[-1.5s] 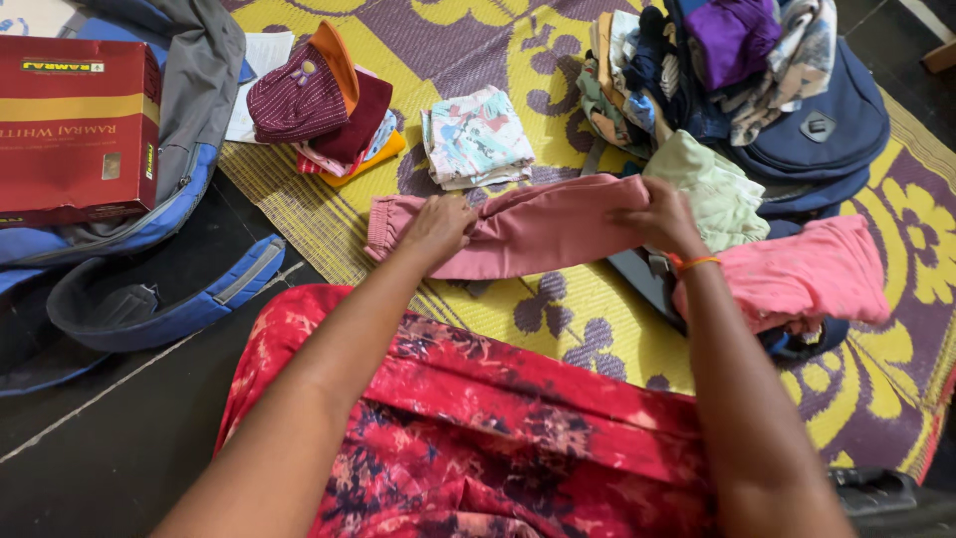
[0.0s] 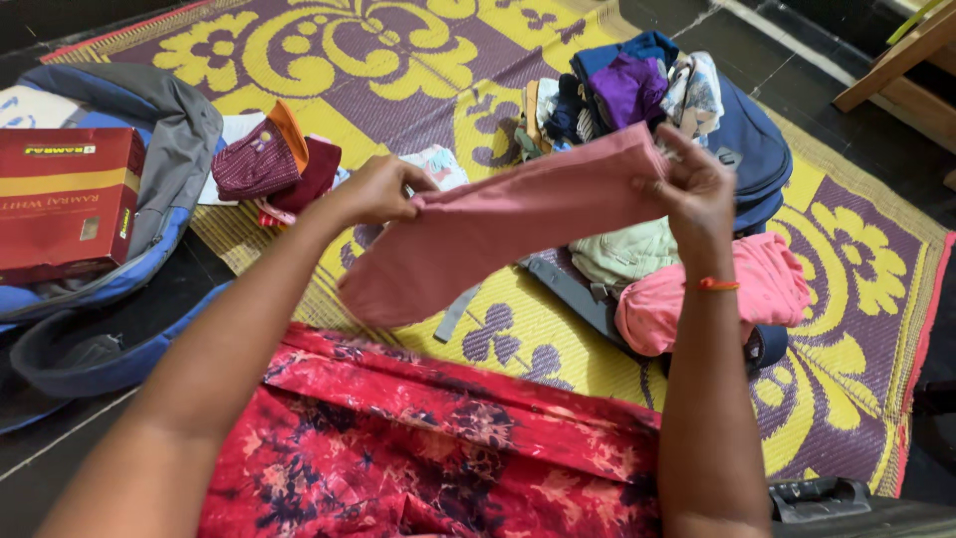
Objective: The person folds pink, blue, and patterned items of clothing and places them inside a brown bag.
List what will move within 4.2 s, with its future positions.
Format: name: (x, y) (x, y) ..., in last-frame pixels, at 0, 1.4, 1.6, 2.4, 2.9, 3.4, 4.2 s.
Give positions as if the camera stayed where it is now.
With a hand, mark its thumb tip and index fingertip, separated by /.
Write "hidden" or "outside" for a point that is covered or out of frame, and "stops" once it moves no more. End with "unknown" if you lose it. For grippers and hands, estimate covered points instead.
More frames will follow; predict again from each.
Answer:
dusty pink pants: (500, 217) (556, 98) (510, 216) (456, 269) (460, 281) (481, 276) (418, 212)
white and blue patterned garment: (433, 166) (433, 166) (433, 166) (433, 166) (433, 166) (422, 178) (448, 217)
left hand: (417, 210)/(437, 188) (447, 134)/(442, 134) (462, 243)/(472, 235) (463, 327)/(478, 305) (452, 253)/(440, 259) (464, 252)/(445, 256) (392, 203)/(420, 211)

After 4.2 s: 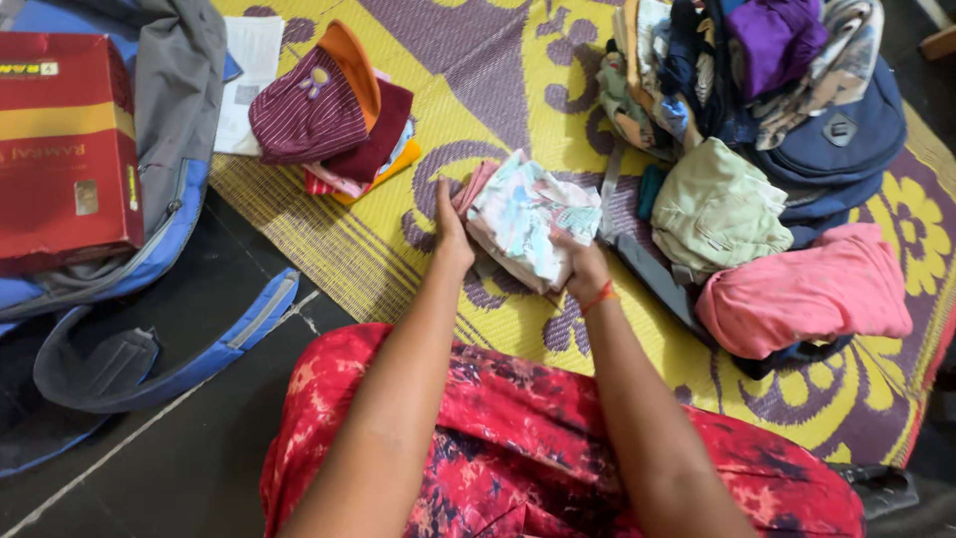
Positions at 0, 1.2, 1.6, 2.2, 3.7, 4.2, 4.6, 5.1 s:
dusty pink pants: (475, 190) (466, 189) (457, 203) stops
white and blue patterned garment: (530, 220) (532, 215) (514, 161) stops
bright coral pink garment: (807, 294) (807, 294) (764, 319) (717, 237) (655, 97) stops
pale green garment: (717, 206) (717, 206) (717, 206) (717, 151) (665, 56) stops
left hand: (446, 179)/(474, 185) (489, 208)/(475, 195) (461, 191)/(406, 169) (691, 198)/(726, 155) outside outside outside outside
right hand: (553, 228)/(554, 215) (691, 263)/(728, 280) (770, 316)/(788, 332) (751, 228)/(767, 223) unknown

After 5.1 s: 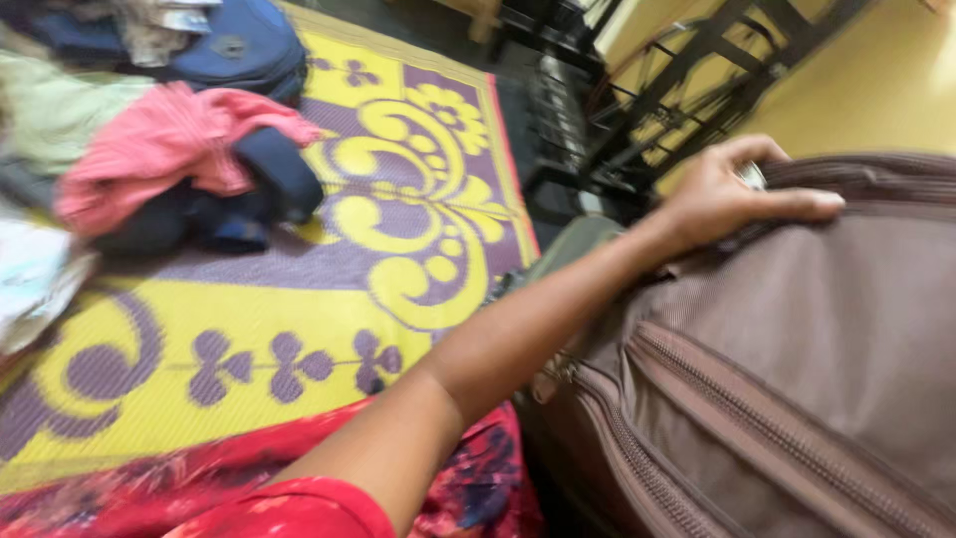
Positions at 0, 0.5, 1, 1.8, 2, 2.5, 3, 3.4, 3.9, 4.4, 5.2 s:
brown duffel bag: (762, 359) (620, 348) (266, 263) (266, 255) (245, 245) (236, 257) (237, 258) (239, 251) (255, 254) (244, 245) (234, 248)
left hand: (823, 207)/(802, 181) (398, 180)/(390, 193) outside outside outside (25, 336)/(8, 334) outside outside outside outside outside
right hand: (880, 19)/(896, 43) outside (513, 2)/(539, 52) (394, 137)/(399, 119) (211, 196)/(200, 139) (123, 237)/(129, 171) (319, 175)/(333, 141) outside outside outside outside

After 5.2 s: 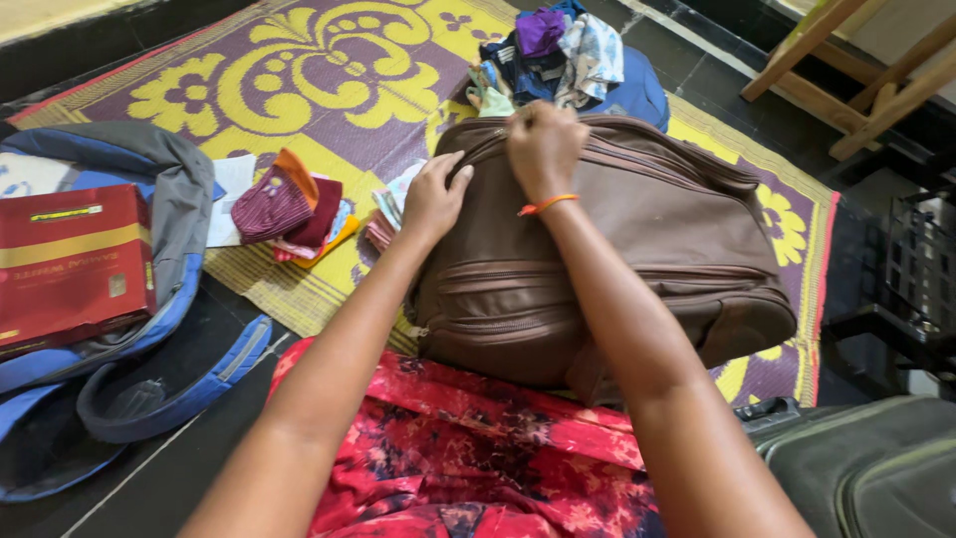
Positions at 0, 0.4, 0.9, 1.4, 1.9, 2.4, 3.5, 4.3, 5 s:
dusty pink pants: (379, 232) (379, 232) (379, 232) (379, 232) (379, 232) (379, 232) (379, 232) (359, 215) (356, 199)
white and blue patterned garment: (397, 194) (397, 194) (397, 194) (397, 194) (397, 194) (397, 194) (397, 194) (386, 174) (392, 178)
brown duffel bag: (597, 254) (564, 270) (557, 264) (577, 258) (605, 289) (591, 268) (594, 248) (570, 250) (578, 274)
left hand: (469, 165)/(459, 151) (583, 162)/(564, 145) (594, 189)/(573, 163) (596, 190)/(578, 166) (516, 66)/(517, 64) (164, 199)/(206, 256) (440, 272)/(433, 246) (404, 196)/(349, 227) (384, 205)/(359, 209)
right hand: (512, 115)/(517, 123) (733, 196)/(745, 208) (755, 257)/(760, 254) (776, 298)/(798, 317) (445, 331)/(470, 290) (393, 250)/(448, 155) (402, 326)/(395, 324) (530, 177)/(539, 159) (523, 234)/(528, 209)

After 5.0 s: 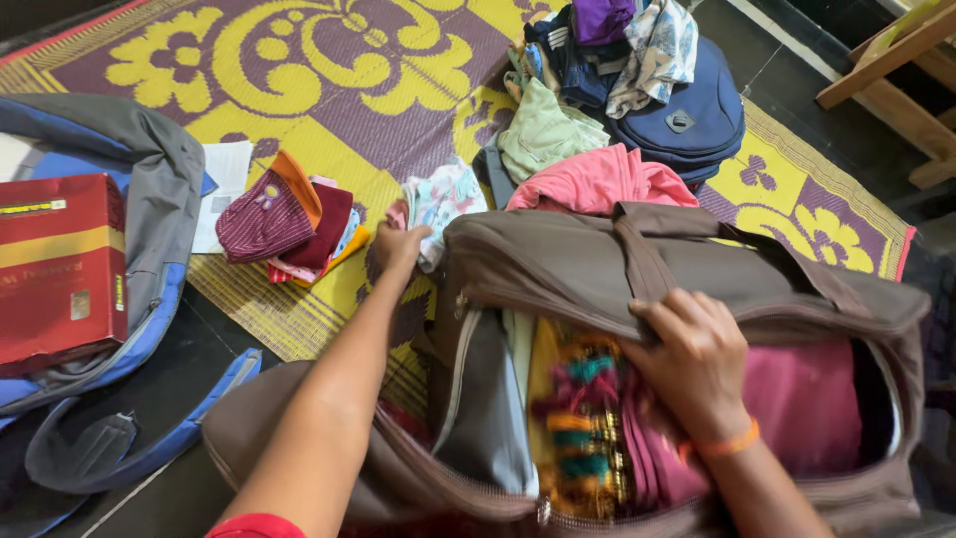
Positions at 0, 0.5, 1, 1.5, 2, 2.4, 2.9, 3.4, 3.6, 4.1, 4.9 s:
dusty pink pants: (397, 217) (458, 24) (804, 152) (654, 410) (724, 379) (746, 349) (741, 335) (651, 350) (626, 311) (620, 350) outside
white and blue patterned garment: (445, 206) (582, 131) (794, 329) (718, 329) (780, 315) (806, 295) (792, 282) (675, 256) (613, 226) (609, 279) outside
brown duffel bag: (672, 374) (687, 392) (687, 392) (687, 392) (687, 392) (687, 392) (687, 392) (687, 392) (655, 361) (672, 381) outside
left hand: (429, 227)/(399, 225) (501, 127)/(482, 11) (735, 260)/(802, 223) (672, 289)/(693, 243) (756, 268)/(732, 242) (774, 243)/(755, 216) (767, 225)/(745, 198) (674, 183)/(627, 160) (586, 164)/(544, 110) (577, 225)/(577, 187) (954, 364)/outside
right hand: (622, 337)/(636, 309) (668, 265)/(803, 121) outside/(885, 292) (931, 465)/outside (897, 516)/(930, 516) (936, 525)/outside outside outside (826, 320)/(869, 281) (902, 360)/(896, 352) outside

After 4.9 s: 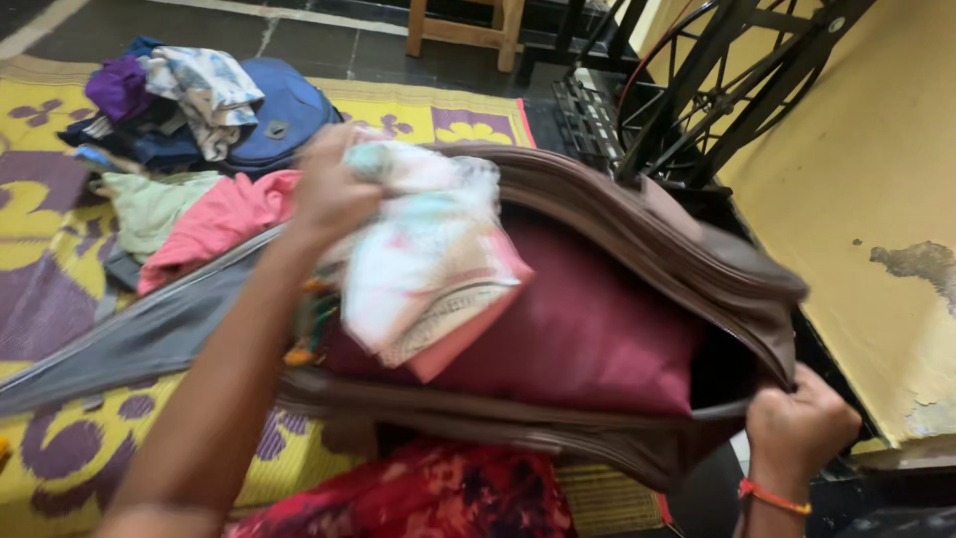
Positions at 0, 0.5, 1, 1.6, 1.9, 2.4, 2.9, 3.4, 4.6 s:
dusty pink pants: (471, 326) (591, 233) (602, 205) (617, 166) (626, 144) (525, 223) (476, 247) (591, 258) hidden
white and blue patterned garment: (426, 247) (566, 173) (578, 168) (577, 192) (590, 210) (568, 150) (496, 188) (640, 196) (642, 254)
brown duffel bag: (545, 321) (551, 291) (538, 299) (538, 299) (532, 308) (546, 299) (541, 287) (519, 278) (515, 275)
left hand: (386, 186)/(374, 147) (545, 143)/(525, 130) (531, 127)/(545, 92) (596, 143)/(627, 117) (517, 190)/(494, 157) (472, 263)/(451, 266) (467, 263)/(446, 266) (482, 237)/(458, 229) (638, 314)/(632, 253)
right hand: (778, 370)/(777, 362) (714, 328)/(720, 330) (640, 220)/(689, 171) (589, 191)/(579, 167) (614, 221)/(602, 217) (593, 160)/(564, 153) (518, 191)/(506, 190) (663, 210)/(632, 206) (646, 275)/(637, 277)

